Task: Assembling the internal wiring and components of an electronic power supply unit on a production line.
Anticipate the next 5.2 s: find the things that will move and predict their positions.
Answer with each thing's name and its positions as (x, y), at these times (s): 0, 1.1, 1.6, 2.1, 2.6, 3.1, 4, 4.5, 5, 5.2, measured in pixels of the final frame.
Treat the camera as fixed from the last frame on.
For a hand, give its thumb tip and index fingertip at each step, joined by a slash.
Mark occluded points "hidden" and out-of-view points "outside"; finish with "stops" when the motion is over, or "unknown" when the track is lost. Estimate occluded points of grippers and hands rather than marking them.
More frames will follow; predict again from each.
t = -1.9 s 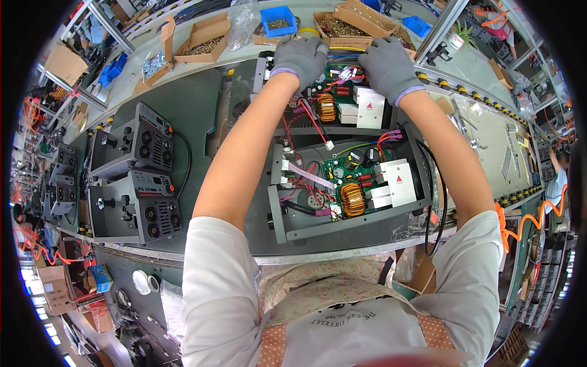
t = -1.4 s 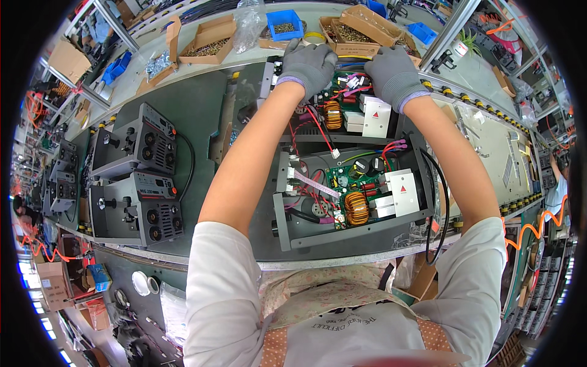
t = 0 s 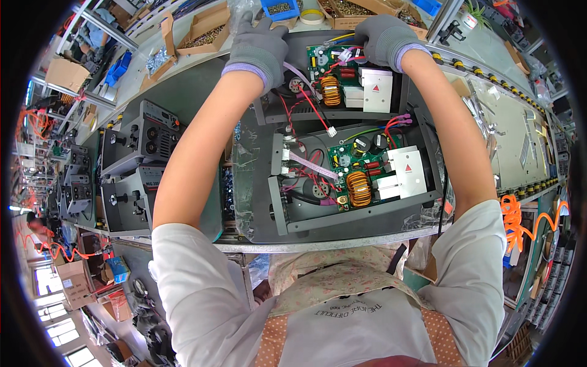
white flat ribbon cable: (297, 73) (226, 27) (235, 32) (240, 31) (245, 33) (239, 29) (227, 28) (241, 32) stops
red wire with white connector: (316, 110) (316, 110) (316, 110) (316, 110) (316, 110) (310, 101) (277, 71) stops
left hand: (271, 61)/(282, 43) (251, 26)/(266, 29) (252, 24)/(267, 31) (252, 24)/(269, 34) (259, 28)/(273, 35) (263, 24)/(275, 32) (252, 26)/(271, 27) (252, 20)/(270, 26) (258, 19)/(277, 24) (257, 24)/(277, 27)
right hand: (369, 48)/(362, 38) (286, 62)/(290, 49) (287, 68)/(287, 60) (284, 69)/(286, 61) (287, 73)/(290, 66) (299, 89)/(291, 88) (291, 69)/(291, 65) (293, 73)/(290, 64) (284, 75)/(288, 66) (290, 80)/(288, 72)

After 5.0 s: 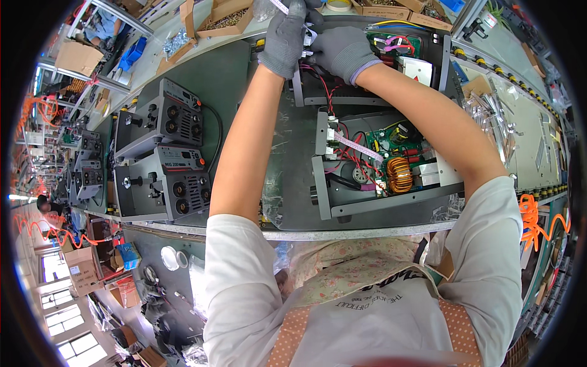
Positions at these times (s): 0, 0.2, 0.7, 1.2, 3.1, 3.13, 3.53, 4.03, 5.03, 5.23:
white flat ribbon cable: (282, 7) (280, 6) (267, 1) (275, 24) (253, 31) (253, 32) (280, 26) (268, 18) (265, 26) (262, 28)
red wire loop with small white plug: hidden hidden (337, 29) (336, 47) (331, 49) (331, 51) (337, 46) stops
left hand: outside/(316, 5) (297, 2)/(316, 9) (295, 1)/(315, 10) (328, 24)/(322, 23) (293, 15)/(298, 0) (295, 15)/(299, 1) (317, 16)/(321, 13) (312, 9)/(315, 14) (302, 10)/(320, 15) (302, 12)/(316, 15)
right hand: (319, 58)/(323, 49) (325, 63)/(323, 54) (318, 39)/(311, 37) (325, 30)/(332, 24) (320, 29)/(321, 23) (319, 29)/(321, 23) (334, 10)/outside (348, 78)/(340, 75) (317, 55)/(321, 50) (316, 55)/(319, 49)

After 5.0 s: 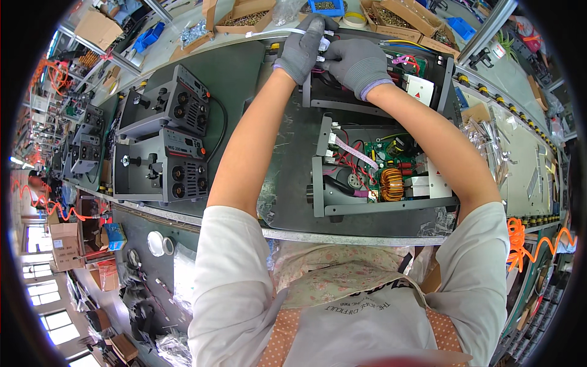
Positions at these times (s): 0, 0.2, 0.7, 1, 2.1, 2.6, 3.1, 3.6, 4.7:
white flat ribbon cable: (283, 30) (279, 32) (280, 32) (286, 34) (381, 62) hidden hidden hidden hidden
left hand: (319, 20)/(334, 27) (318, 22)/(331, 26) (320, 23)/(330, 27) (326, 27)/(328, 24) (369, 60)/(362, 53) (346, 73)/(342, 67) (345, 68)/(337, 61) (345, 69)/(332, 64) (347, 75)/(337, 67)
right hand: (327, 64)/(330, 60) (325, 64)/(329, 59) (325, 62)/(328, 56) (348, 14)/(352, 4) (417, 44)/(422, 50) (417, 45)/(422, 49) (418, 44)/(423, 50) (418, 42)/(423, 47) (421, 46)/(426, 52)

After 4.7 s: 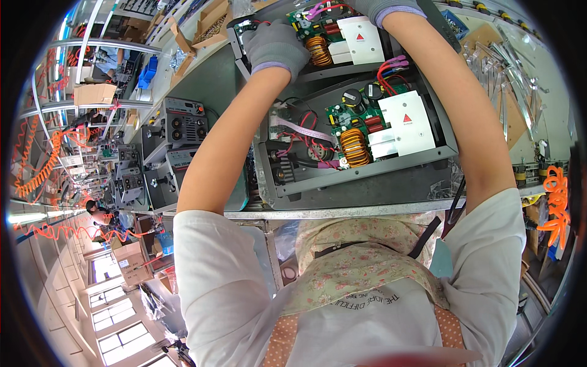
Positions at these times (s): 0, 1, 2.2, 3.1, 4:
left hand: (295, 46)/(285, 43) (300, 40)/(291, 18) (308, 54)/(291, 40) (247, 32)/(246, 26) (237, 33)/(228, 16)
right hand: outside outside outside (253, 31)/(255, 24) (252, 25)/(254, 18)

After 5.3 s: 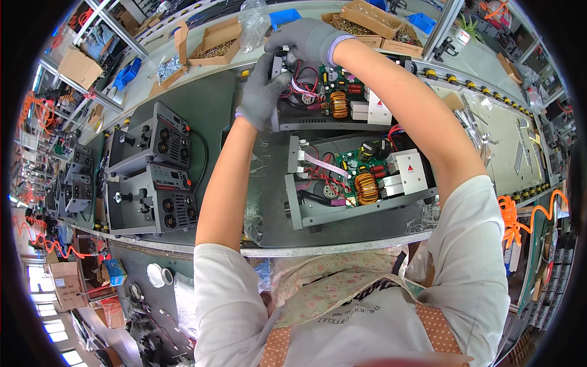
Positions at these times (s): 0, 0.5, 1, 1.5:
yellow and blue wire pair: (371, 58) (371, 58) (371, 58) (394, 56)
left hand: (291, 74)/(281, 48) (291, 71)/(292, 53) (300, 44)/(292, 43) (350, 59)/(335, 43)
right hand: (296, 50)/(271, 46) (372, 35)/(370, 29) (366, 54)/(366, 49) (390, 61)/(393, 55)

